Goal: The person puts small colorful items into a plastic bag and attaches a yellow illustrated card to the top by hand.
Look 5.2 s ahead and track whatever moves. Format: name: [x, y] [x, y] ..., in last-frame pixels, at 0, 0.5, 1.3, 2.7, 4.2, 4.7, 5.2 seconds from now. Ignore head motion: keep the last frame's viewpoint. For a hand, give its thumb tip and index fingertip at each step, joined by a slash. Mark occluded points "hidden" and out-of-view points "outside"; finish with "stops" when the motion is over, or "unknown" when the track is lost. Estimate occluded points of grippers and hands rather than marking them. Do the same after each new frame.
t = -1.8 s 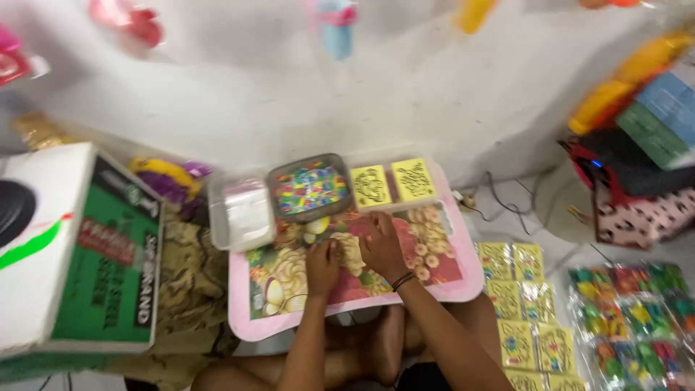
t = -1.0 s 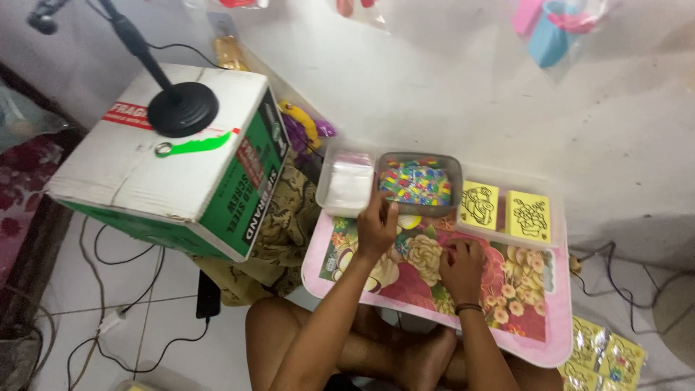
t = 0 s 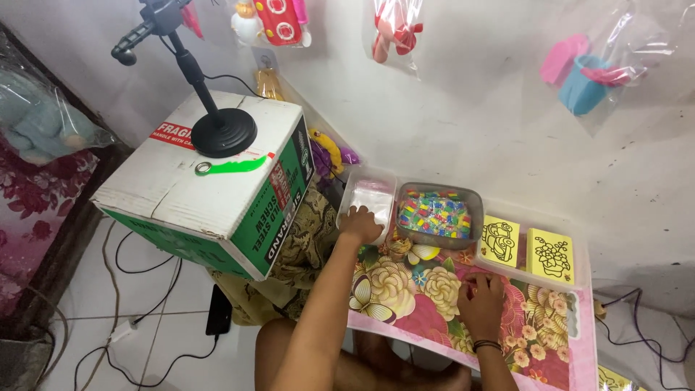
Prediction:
clear plastic bag: [372, 202] [380, 197] [475, 284] [456, 282] stops
left hand: [380, 226]/[369, 221] [374, 209]/[381, 196] [437, 280]/[471, 280] [437, 273]/[439, 279] [439, 273]/[423, 286] stops
right hand: [465, 288]/[467, 281] [466, 288]/[469, 282] [509, 282]/[476, 276] [487, 279]/[481, 285] [490, 279]/[470, 294] [501, 287]/[479, 296] [503, 281]/[476, 291]

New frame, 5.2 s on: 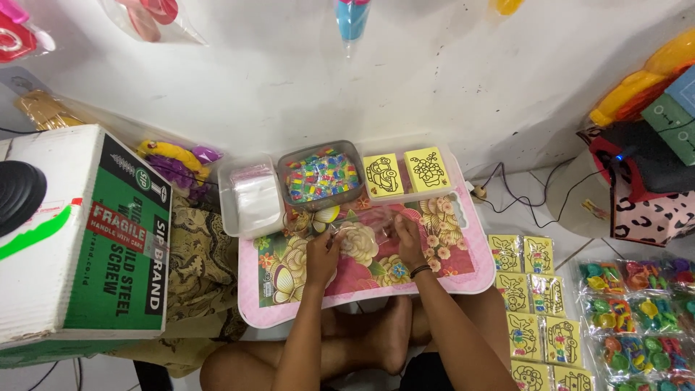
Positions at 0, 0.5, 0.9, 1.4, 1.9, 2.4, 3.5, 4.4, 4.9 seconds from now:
left hand: [345, 233]/[337, 253] [331, 228]/[346, 243] [328, 233]/[340, 251] [345, 237]/[339, 250] [343, 232]/[337, 253] stops
right hand: [398, 213]/[382, 232] [389, 217]/[378, 235] [389, 216]/[377, 235] [393, 215]/[381, 234] [393, 216]/[381, 232] [397, 213]/[376, 221] [396, 210]/[377, 229] [398, 214]/[380, 229] [422, 208]/[409, 213]

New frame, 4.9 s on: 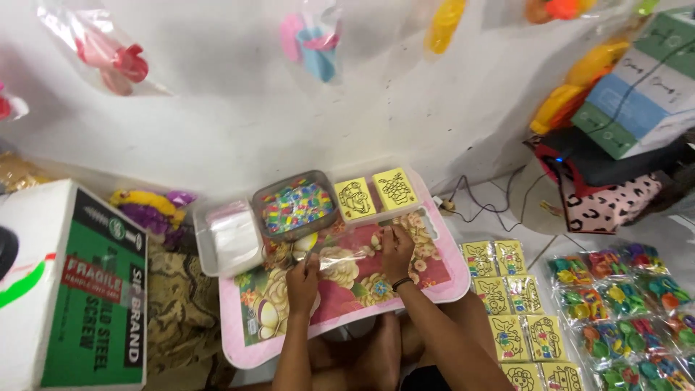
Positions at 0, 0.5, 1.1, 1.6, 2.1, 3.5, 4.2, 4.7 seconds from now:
yellow card with car drawing: [354, 199] [354, 199] [357, 199] [366, 188] [387, 222] [377, 226] stops
right hand: [390, 226]/[379, 232] [384, 203]/[388, 209] [375, 211]/[377, 193] [384, 196]/[393, 190] [396, 234]/[397, 214] [388, 234]/[401, 222] [387, 236]/[392, 222] [385, 239]/[388, 221]

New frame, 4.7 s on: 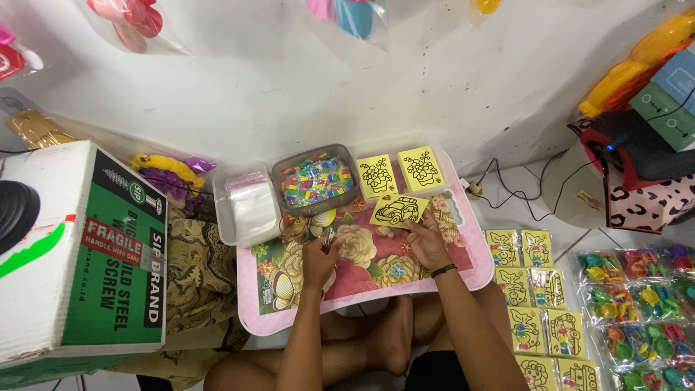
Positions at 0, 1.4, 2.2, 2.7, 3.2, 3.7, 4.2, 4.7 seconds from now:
yellow card with car drawing: [399, 211] [391, 213] [381, 223] [381, 224] [373, 222] [368, 231] [361, 233] [361, 232]
left hand: [343, 238]/[335, 256] [329, 233]/[330, 253] [338, 238]/[337, 256] [338, 237]/[339, 245] [336, 238]/[337, 244] [345, 249]/[343, 246] [346, 246]/[334, 261] [343, 243]/[335, 260]
right hand: [407, 222]/[411, 203] [404, 220]/[407, 207] [392, 225]/[397, 209] [383, 229]/[392, 218] [393, 223]/[393, 215] [392, 225]/[390, 218] [388, 229]/[385, 223] [382, 235]/[383, 228]

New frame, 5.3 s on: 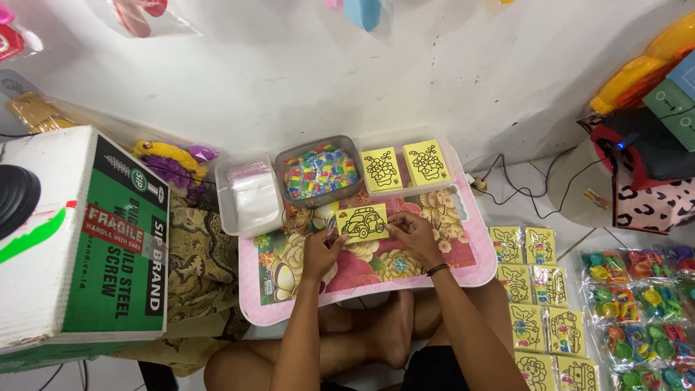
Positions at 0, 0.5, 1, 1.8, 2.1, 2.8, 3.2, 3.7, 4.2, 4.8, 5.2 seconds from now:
right hand: [388, 227]/[388, 218] [387, 226]/[385, 219] [386, 230]/[383, 221] [383, 237]/[379, 225] [382, 236]/[379, 225] [383, 235]/[378, 228] [383, 233]/[375, 224] [380, 239]/[379, 222] [379, 239]/[379, 220] stops

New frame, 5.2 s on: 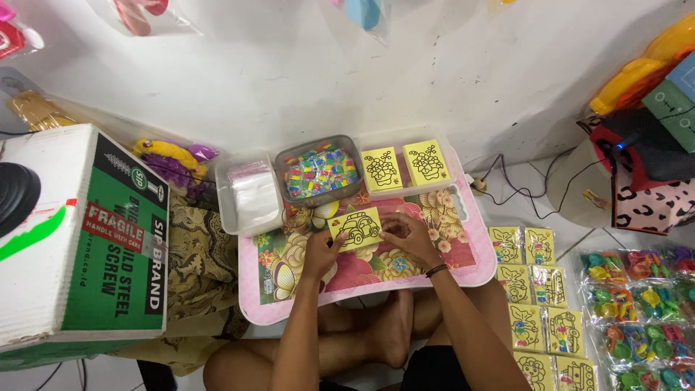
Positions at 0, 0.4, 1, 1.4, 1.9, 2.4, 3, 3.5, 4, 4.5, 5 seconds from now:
left hand: [345, 228]/[335, 253] [346, 228]/[337, 251] [345, 229]/[337, 250] [344, 225]/[333, 251] [346, 225]/[334, 248] [343, 225]/[336, 244] [343, 223]/[336, 245] [341, 224]/[338, 243] [341, 225]/[342, 238] stops
right hand: [381, 236]/[381, 215] [382, 235]/[383, 214] [381, 237]/[381, 217] [383, 228]/[377, 226] [385, 232]/[381, 217] [402, 207]/[395, 207] [354, 176]/[348, 169] [320, 176]/[338, 185] [321, 178]/[347, 189] [320, 173]/[345, 192] [327, 185]/[347, 190]

